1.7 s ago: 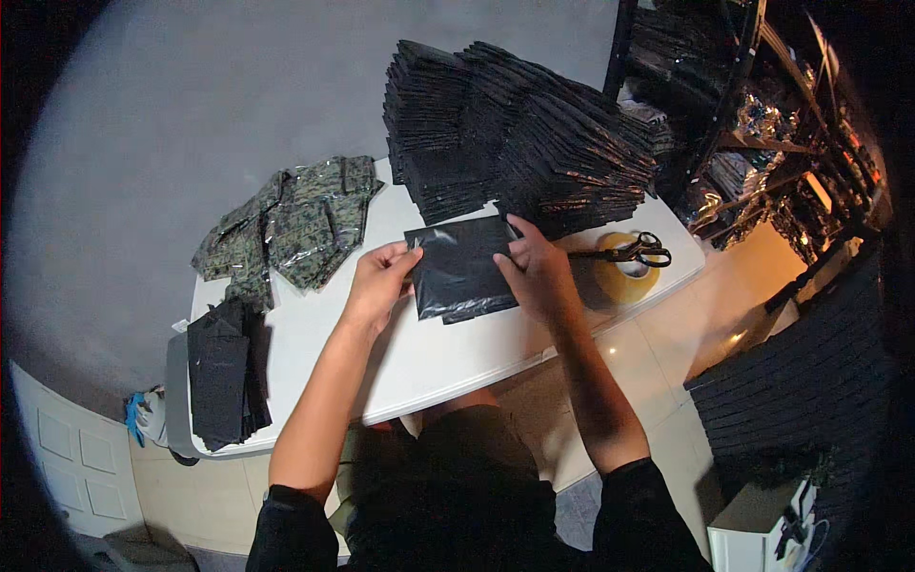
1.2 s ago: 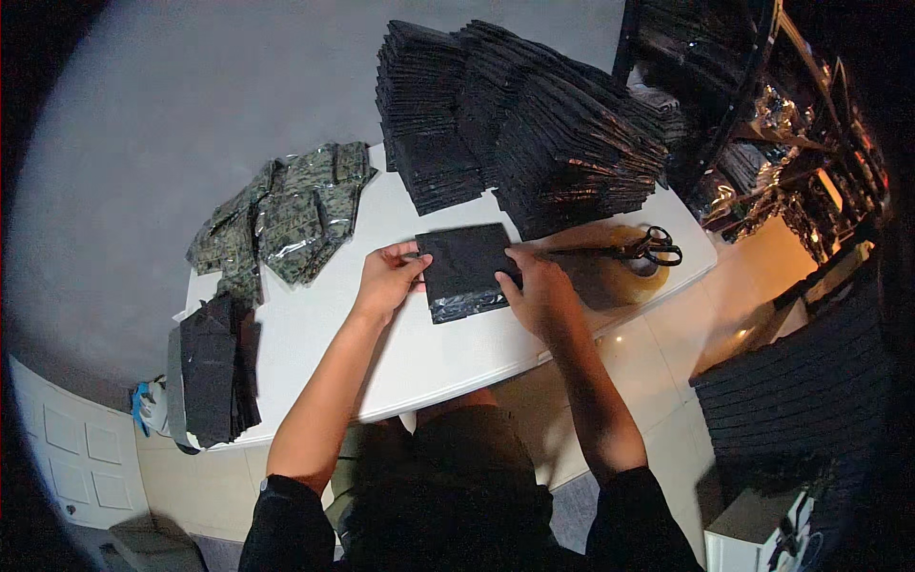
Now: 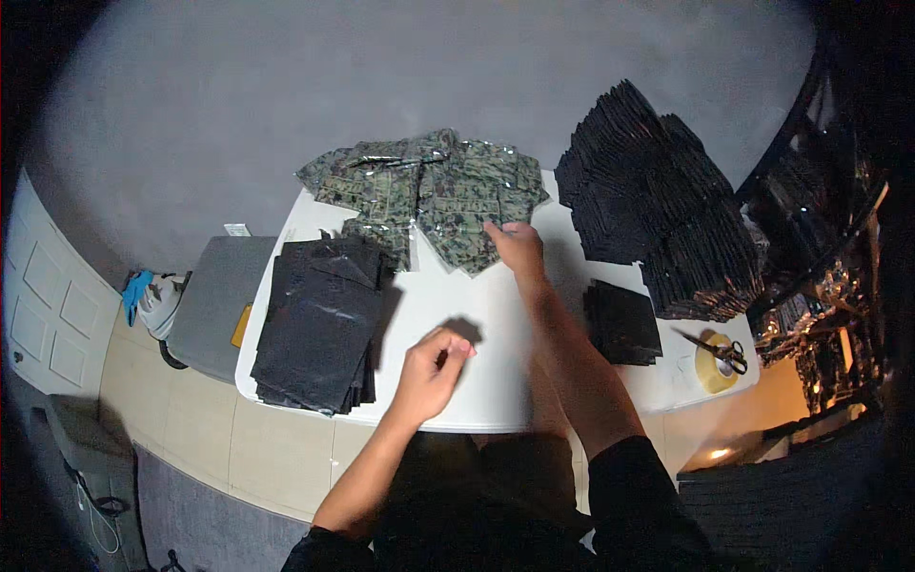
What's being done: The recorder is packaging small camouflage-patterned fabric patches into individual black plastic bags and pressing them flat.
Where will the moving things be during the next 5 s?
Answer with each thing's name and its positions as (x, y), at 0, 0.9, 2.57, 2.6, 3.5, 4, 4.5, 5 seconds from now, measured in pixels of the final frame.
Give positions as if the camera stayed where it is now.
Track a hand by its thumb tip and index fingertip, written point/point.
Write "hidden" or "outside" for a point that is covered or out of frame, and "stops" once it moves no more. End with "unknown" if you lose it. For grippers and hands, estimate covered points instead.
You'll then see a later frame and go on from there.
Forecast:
camouflage patch in clear wrap: (467, 236) (498, 355) (478, 359) (473, 358) (456, 361) (414, 343) (417, 344) (409, 343)
black plastic bag: hidden hidden hidden hidden hidden (322, 297) (328, 295) (446, 371)
left hand: (465, 342)/(468, 351) (430, 328)/(433, 325) (466, 371)/(447, 326) (465, 371)/(447, 324) (456, 381)/(438, 339) (368, 324)/(346, 319) (358, 314)/(345, 317) (401, 321)/(388, 302)
right hand: (484, 225)/(508, 224) (501, 298)/(496, 264) (495, 383)/(514, 340) (489, 384)/(506, 340) (471, 398)/(473, 353) (432, 376)/(433, 333) (429, 381)/(438, 333) (482, 362)/(488, 333)

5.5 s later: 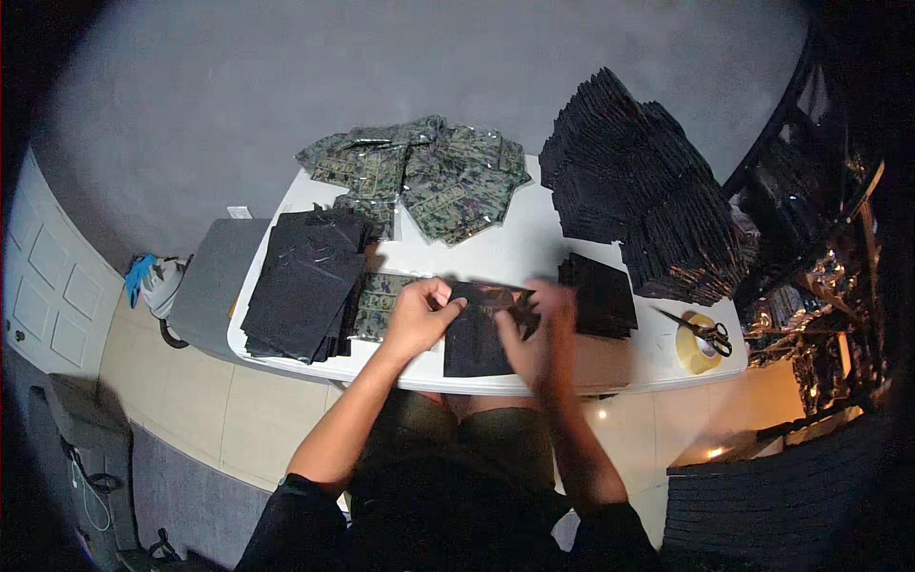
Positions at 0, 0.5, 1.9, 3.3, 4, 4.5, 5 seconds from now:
camouflage patch in clear wrap: (383, 307) (383, 307) (383, 307) (413, 324) (444, 330) stops
black plastic bag: (490, 329) (509, 331) (515, 332) stops
left hand: (462, 300)/(446, 308) (464, 306)/(447, 311) (464, 317)/(465, 288) (418, 296)/(414, 276) (447, 300)/(445, 281) (454, 310)/(456, 303) (453, 302)/(452, 295)
right hand: (502, 313)/(530, 280) (443, 345)/(483, 309) (480, 327)/(491, 328) (483, 321)/(491, 326) (481, 322)/(488, 324) (479, 318)/(487, 319) (472, 325)/(483, 321)

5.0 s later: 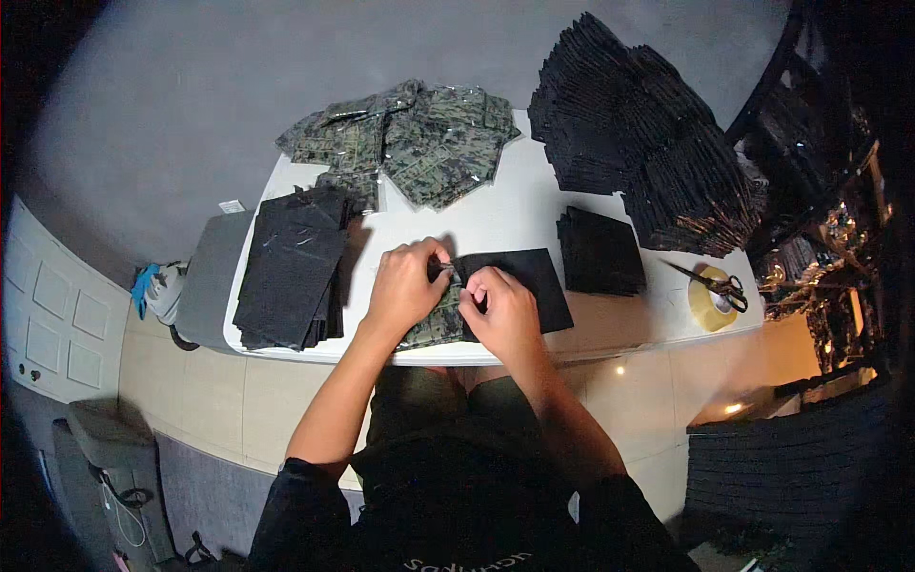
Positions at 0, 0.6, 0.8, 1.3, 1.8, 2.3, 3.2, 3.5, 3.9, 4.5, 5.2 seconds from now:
camouflage patch in clear wrap: (436, 307) (427, 312) (422, 309) (434, 312) (438, 306) (442, 296) (419, 256) (448, 212) (486, 217) (489, 204) hidden
black plastic bag: (516, 292) (513, 290) (513, 292) (515, 284) (504, 271) (501, 261) (479, 277) (468, 268) (478, 263) stops
left hand: (443, 271)/(442, 264) (441, 271)/(440, 257) (421, 286)/(403, 259) (425, 290)/(420, 249) (431, 276)/(402, 227) (435, 261)/(404, 219) (422, 303)/(399, 263) (421, 270)/(410, 218) (431, 246)/(429, 225) (424, 227)/(425, 213) (426, 257)/(425, 243)
right hand: (465, 294)/(476, 289) (455, 299)/(466, 293) (457, 300)/(468, 293) (462, 292)/(472, 288) (454, 292)/(463, 287) (447, 287)/(458, 283) (458, 253)/(441, 225) (501, 240)/(497, 201) (531, 242)/(538, 230) (535, 233)/(548, 225) (532, 260)/(538, 250)

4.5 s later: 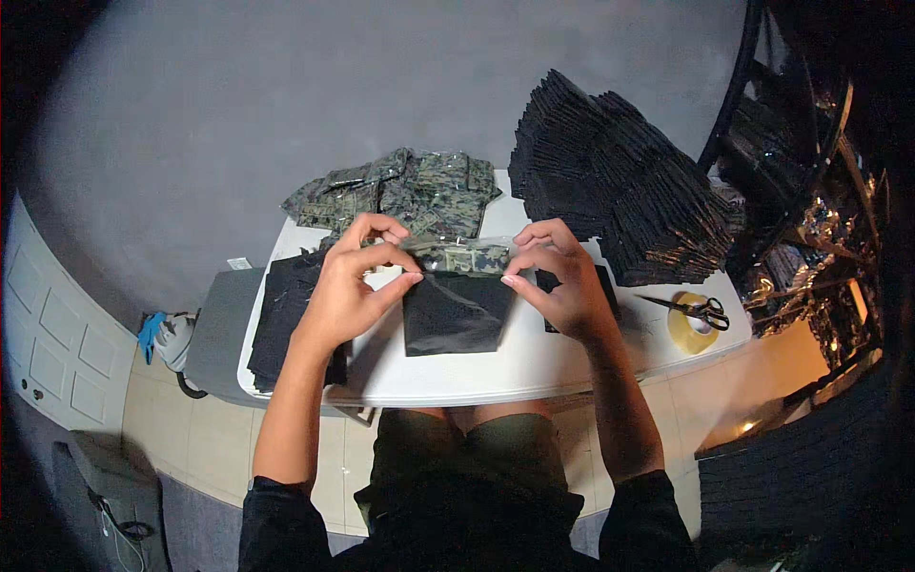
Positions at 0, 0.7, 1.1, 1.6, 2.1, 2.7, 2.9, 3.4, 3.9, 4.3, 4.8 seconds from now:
black plastic bag: (456, 312) (462, 313) (467, 317) (460, 317) (453, 297) (452, 314) (450, 318) (450, 322) (454, 321) (456, 323) (457, 332)
left hand: (412, 283)/(412, 272) (416, 309)/(413, 297) (411, 300)/(408, 289) (431, 308)/(425, 273) (406, 263)/(422, 273) (428, 302)/(420, 275) (427, 308)/(416, 270) (430, 315)/(432, 288) (411, 314)/(406, 300) (408, 311)/(403, 296) (411, 274)/(408, 260)
right hand: (507, 282)/(517, 274) (507, 306)/(512, 297) (513, 297)/(518, 287) (502, 296)/(504, 289) (503, 300)/(505, 316) (507, 301)/(518, 286) (483, 304)/(484, 270) (479, 311)/(479, 293) (499, 303)/(503, 296) (504, 293)/(507, 284) (496, 273)/(497, 258)

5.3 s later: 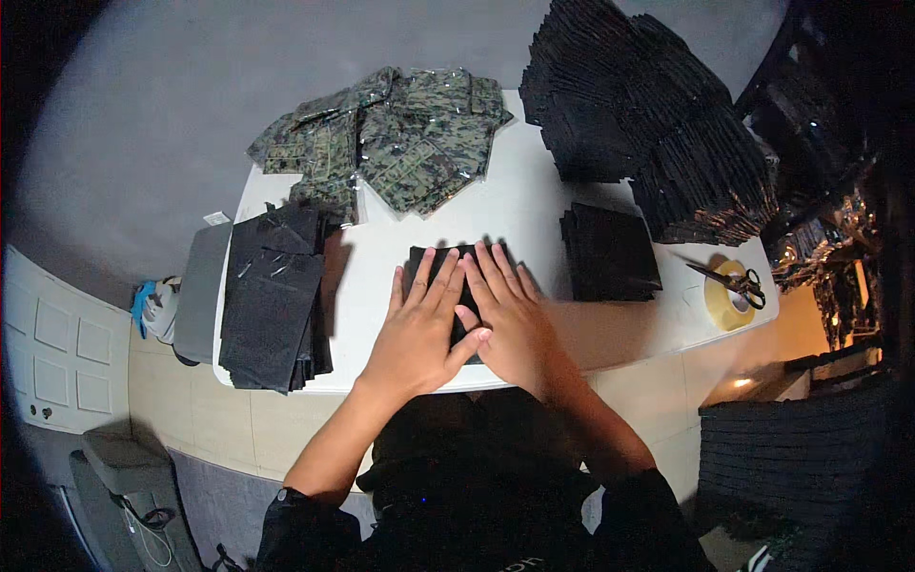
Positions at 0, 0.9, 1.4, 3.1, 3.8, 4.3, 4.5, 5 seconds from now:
black plastic bag: (456, 300) (459, 296) (464, 303) (462, 316) (475, 351) (468, 315) (458, 314) (474, 311)
left hand: (485, 333)/(456, 265) (492, 344)/(460, 274) (434, 312)/(402, 258) (484, 334)/(452, 265) (428, 377)/(443, 342) (422, 319)/(421, 282) (422, 315)/(423, 274) (423, 303)/(419, 278)
right hand: (461, 313)/(471, 259) (464, 324)/(473, 269) (485, 330)/(512, 269) (464, 324)/(469, 269) (511, 361)/(511, 330) (508, 325)/(515, 287) (495, 326)/(493, 304) (508, 285)/(511, 276)

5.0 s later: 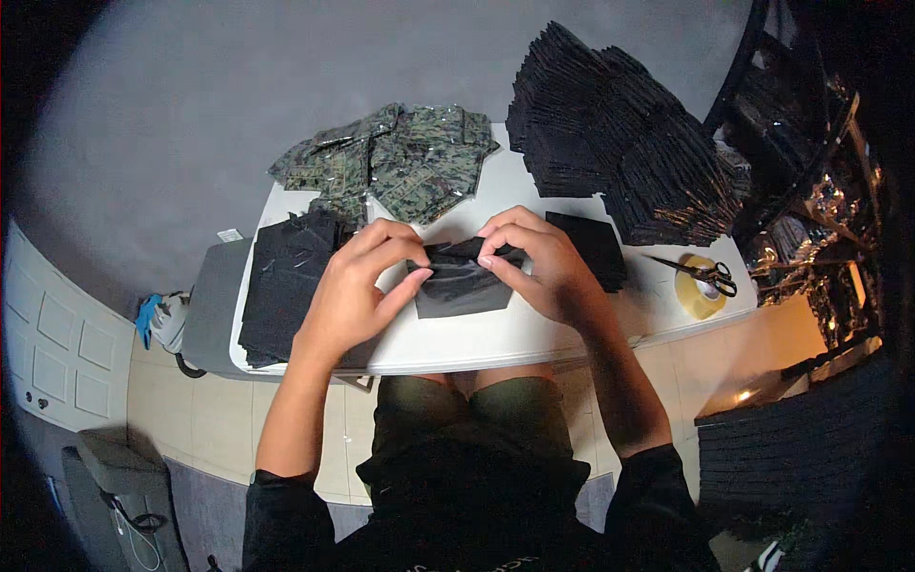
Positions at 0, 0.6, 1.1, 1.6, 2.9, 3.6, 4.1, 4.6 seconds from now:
black plastic bag: (462, 279) (466, 280) (468, 281) (461, 283) (459, 275) (458, 304) (460, 303) (473, 303)
left hand: (423, 277)/(420, 256) (447, 278)/(451, 254) (412, 268)/(407, 254) (409, 275)/(404, 266) (402, 250)/(406, 280) (478, 330)/(457, 275) (479, 328)/(455, 276) (516, 294)/(519, 283)
right hand: (488, 264)/(491, 257) (489, 265)/(492, 258) (519, 260)/(526, 255) (517, 257)/(523, 253) (502, 253)/(512, 271) (459, 320)/(469, 274) (461, 323)/(472, 276) (489, 309)/(496, 275)

